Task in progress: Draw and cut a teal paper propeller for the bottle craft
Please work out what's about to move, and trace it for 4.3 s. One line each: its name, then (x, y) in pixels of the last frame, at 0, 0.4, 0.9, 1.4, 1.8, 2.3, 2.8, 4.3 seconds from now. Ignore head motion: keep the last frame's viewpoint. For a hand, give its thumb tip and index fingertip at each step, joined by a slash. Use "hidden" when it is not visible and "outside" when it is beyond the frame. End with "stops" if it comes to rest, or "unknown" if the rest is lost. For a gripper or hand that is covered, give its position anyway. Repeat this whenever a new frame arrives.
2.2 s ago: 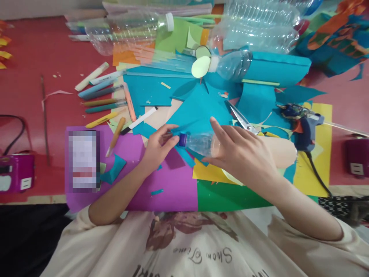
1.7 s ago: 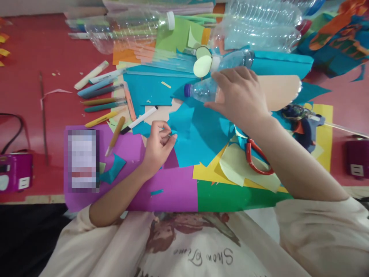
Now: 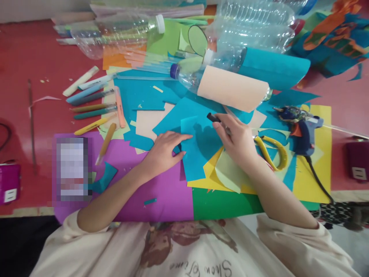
white marker with black tip: (227, 129) (225, 131) (239, 118) (261, 127) (219, 149) (238, 131) (217, 147) (211, 150)
black marker cap: (212, 117) (208, 123) (197, 122) stops
left hand: (183, 150)/(191, 138) (183, 150)/(188, 135) (186, 154)/(188, 133) (186, 154)/(189, 131) (185, 151)/(187, 131) (187, 155)/(189, 131) stops
right hand: (214, 123)/(208, 121) (210, 128)/(206, 126) (231, 118)/(240, 86) (241, 119)/(244, 120) (211, 142)/(199, 132) (225, 120)/(225, 124) (200, 142)/(206, 146) (197, 146)/(200, 149)

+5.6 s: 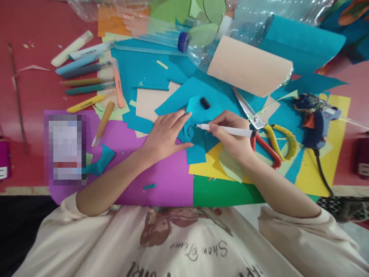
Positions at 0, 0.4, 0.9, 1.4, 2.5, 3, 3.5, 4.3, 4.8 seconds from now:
white marker with black tip: (225, 130) (221, 131) (223, 129) (227, 129) (221, 137) (224, 135) (231, 131) (224, 135) (222, 136)
right hand: (208, 127)/(211, 132) (206, 128)/(208, 132) (208, 126)/(210, 132) (212, 126)/(216, 132) (205, 136)/(207, 140) (207, 134)/(211, 139) (216, 129)/(221, 135) (206, 128)/(203, 130) (202, 131)/(203, 132)

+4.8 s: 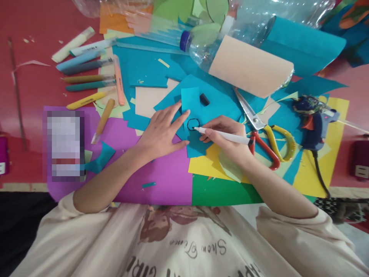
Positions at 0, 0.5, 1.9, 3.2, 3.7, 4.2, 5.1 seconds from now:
white marker with black tip: (223, 135) (221, 136) (219, 138) (218, 143) (219, 143) (243, 125) (229, 132)
right hand: (203, 130)/(203, 132) (201, 131)/(204, 134) (200, 133)/(203, 138) (201, 145)/(204, 151) (202, 145)/(210, 152) (230, 110)/(214, 124) (205, 130)/(208, 134)

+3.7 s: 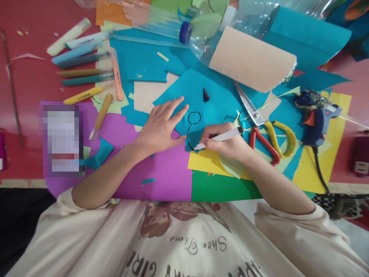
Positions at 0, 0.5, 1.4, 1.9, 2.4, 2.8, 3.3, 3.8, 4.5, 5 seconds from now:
white marker with black tip: (219, 138) (243, 120) (229, 128) (232, 130) (233, 131) (230, 134) (227, 139) (225, 141) (238, 121) (243, 116)
left hand: (185, 136)/(191, 108) (183, 135)/(190, 108) (183, 135)/(191, 108) (183, 135)/(191, 108) (183, 135)/(191, 108) (185, 136)/(190, 108) (188, 137)/(190, 108) (187, 137)/(191, 108) (183, 135)/(191, 108) (187, 141)/(199, 126)
right hand: (201, 141)/(210, 148) (231, 104)/(214, 120) (204, 126)/(208, 130) (209, 129)/(211, 133) (211, 134)/(216, 138) (209, 138)/(212, 143) (206, 144)/(213, 148) (204, 147)/(209, 151) (214, 118)/(214, 126) (220, 108)/(219, 116)

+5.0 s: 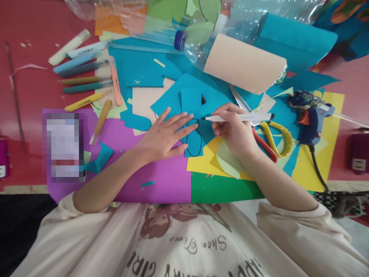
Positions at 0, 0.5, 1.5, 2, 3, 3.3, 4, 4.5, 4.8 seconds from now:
teal paper strip: (193, 124) (195, 144) (197, 149) stops
white marker with black tip: (238, 118) (239, 117) (221, 133) (220, 133) (218, 131) (218, 128) (224, 123) (229, 123) (232, 124)
left hand: (186, 144)/(197, 128) (188, 157)/(196, 149) unknown
right hand: (215, 110)/(216, 118) (215, 111)/(217, 119) (196, 134)/(209, 141) (197, 134)/(207, 141) (194, 130)/(201, 133) (193, 126)/(201, 129) (201, 118)/(208, 124) (206, 116)/(216, 124) (207, 115)/(219, 124)

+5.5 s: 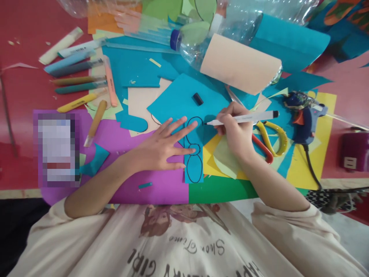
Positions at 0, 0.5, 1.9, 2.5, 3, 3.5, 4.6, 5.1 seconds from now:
teal paper strip: (194, 149) (192, 146) (191, 146) (187, 132) (179, 123) stops
white marker with black tip: (241, 119) (227, 124) (226, 125) (211, 122) (225, 130) (227, 130) (208, 134) (182, 118)
black marker cap: (198, 99) (198, 99) (198, 99) (196, 98) (186, 119) (176, 129) (175, 134) (152, 124)
left hand: (182, 163)/(194, 152) (182, 161)/(191, 149) (182, 160)/(192, 150) (179, 155)/(186, 140) (175, 130)/(178, 113) (179, 133)/(173, 129) (181, 140)/(181, 132) (170, 124)/(170, 120)
right hand: (215, 109)/(226, 125) (202, 116)/(212, 125) (201, 128)/(212, 136) (197, 121)/(191, 111) (203, 132)/(199, 120) (220, 121)/(197, 122) (204, 136)/(192, 132) (207, 122)/(203, 121)

